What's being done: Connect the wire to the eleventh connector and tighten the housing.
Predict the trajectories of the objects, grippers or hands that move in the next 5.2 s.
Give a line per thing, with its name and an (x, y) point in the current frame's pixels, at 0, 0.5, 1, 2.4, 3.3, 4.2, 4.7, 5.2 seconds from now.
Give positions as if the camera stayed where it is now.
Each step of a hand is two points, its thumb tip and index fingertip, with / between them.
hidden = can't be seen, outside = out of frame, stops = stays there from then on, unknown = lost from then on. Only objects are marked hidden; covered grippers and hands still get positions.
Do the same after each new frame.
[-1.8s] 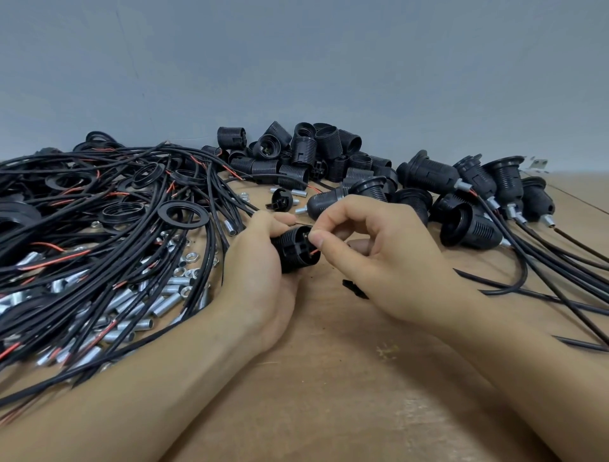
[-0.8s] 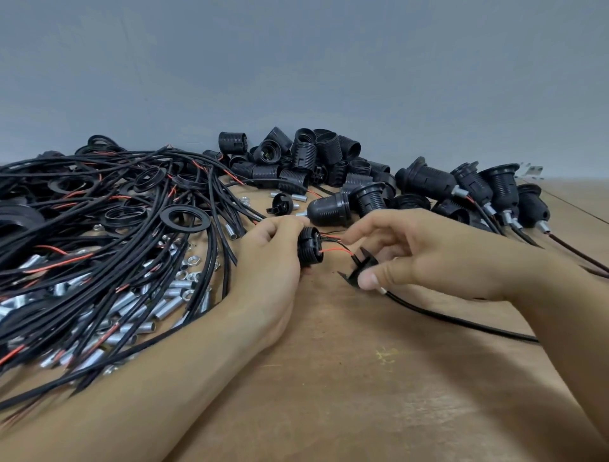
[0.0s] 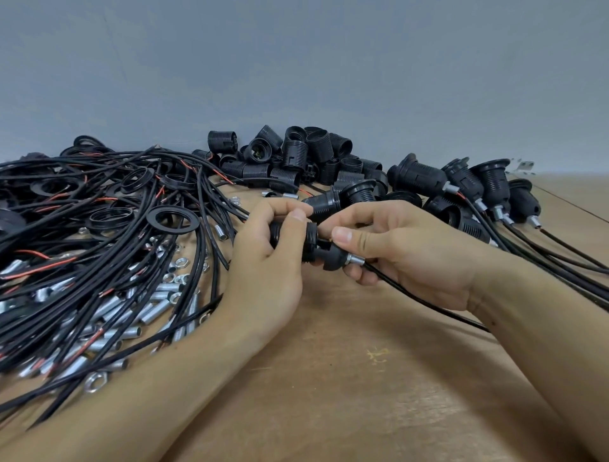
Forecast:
black threaded socket body: (293, 240) (294, 240) (294, 247) (294, 251) (314, 264) (319, 213) (316, 219) (312, 235)
black socket cap with cable: (332, 255) (327, 249) (327, 245) (320, 247) (330, 264) (348, 223) (352, 223) (344, 233)
black plastic shade ring: (172, 219) (172, 219) (172, 219) (172, 219) (172, 219) (294, 208) (293, 224) (290, 242)
left hand: (301, 211)/(315, 210) (295, 213)/(307, 204) (289, 217)/(303, 208) (284, 226)/(305, 196) (305, 234)/(321, 230) (299, 214)/(309, 216) (284, 202)/(306, 201) (283, 208)/(313, 232)
right hand: (328, 238)/(317, 240) (322, 232)/(311, 235) (319, 257)/(310, 236) (314, 251)/(298, 230) (300, 289)/(289, 246) (319, 239)/(320, 200) (329, 243)/(316, 191) (338, 239)/(311, 207)

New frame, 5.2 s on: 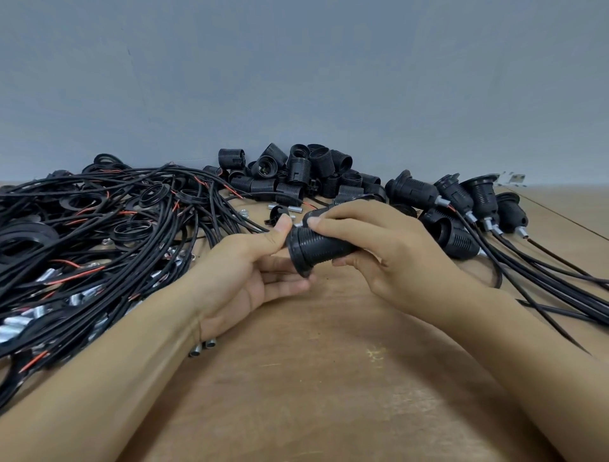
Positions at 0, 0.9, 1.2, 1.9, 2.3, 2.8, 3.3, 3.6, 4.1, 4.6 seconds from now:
black threaded socket body: (317, 246) (319, 245) (322, 238) (324, 239) (455, 139) (428, 176) stops
black socket cap with cable: (345, 244) (347, 246) (349, 240) (350, 241) (468, 158) (445, 187) stops
black plastic shade ring: (298, 251) (299, 245) (306, 235) (308, 237) (448, 125) (416, 170) stops
left hand: (291, 222)/(317, 243) (265, 202)/(291, 185) (284, 199)/(303, 192) (267, 194)/(314, 207) (284, 213)/(298, 215) (225, 245)/(222, 235) (196, 257)/(218, 237) (213, 262)/(227, 235) (223, 244)/(226, 233) (270, 226)/(279, 222)
right hand: (340, 249)/(316, 221) (330, 249)/(314, 232) (330, 244)/(322, 227) (329, 243)/(319, 225) (452, 151)/(486, 136) (442, 187)/(440, 161) (369, 212)/(358, 201) (368, 211)/(357, 200) (360, 215)/(350, 203) (317, 242)/(309, 222)

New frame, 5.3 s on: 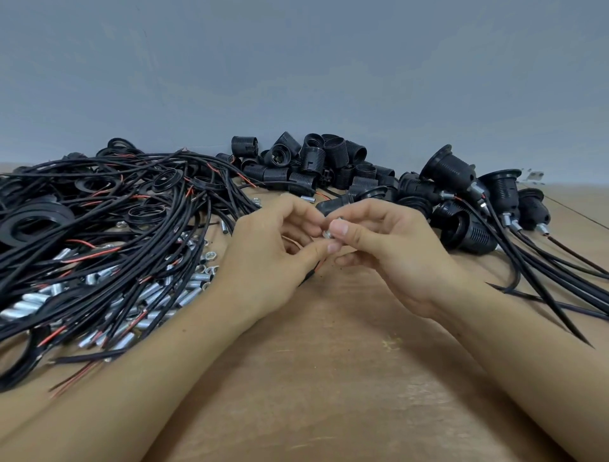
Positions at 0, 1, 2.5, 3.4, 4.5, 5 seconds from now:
silver threaded tube: (327, 234) (335, 225) (343, 231) (335, 233) (308, 262) (306, 261)
small silver nut: (324, 234) (329, 225) (341, 231) (336, 232) (306, 261) (304, 260)
assembled black lamp socket with cable: (381, 201) (381, 201) (381, 201) (381, 201) (381, 201) (399, 195)
assembled black lamp socket with cable: (415, 206) (415, 206) (415, 206) (415, 206) (415, 206) (427, 201)
left hand: (338, 246)/(326, 229) (297, 184)/(331, 216) (334, 229)/(348, 218) (332, 247)/(351, 217) (323, 274)/(334, 263) (322, 271)/(325, 261)
right hand: (332, 228)/(330, 223) (342, 217)/(337, 231) (341, 216)/(338, 235) (339, 218)/(337, 239) (333, 243)/(329, 244) (401, 229)/(380, 229)

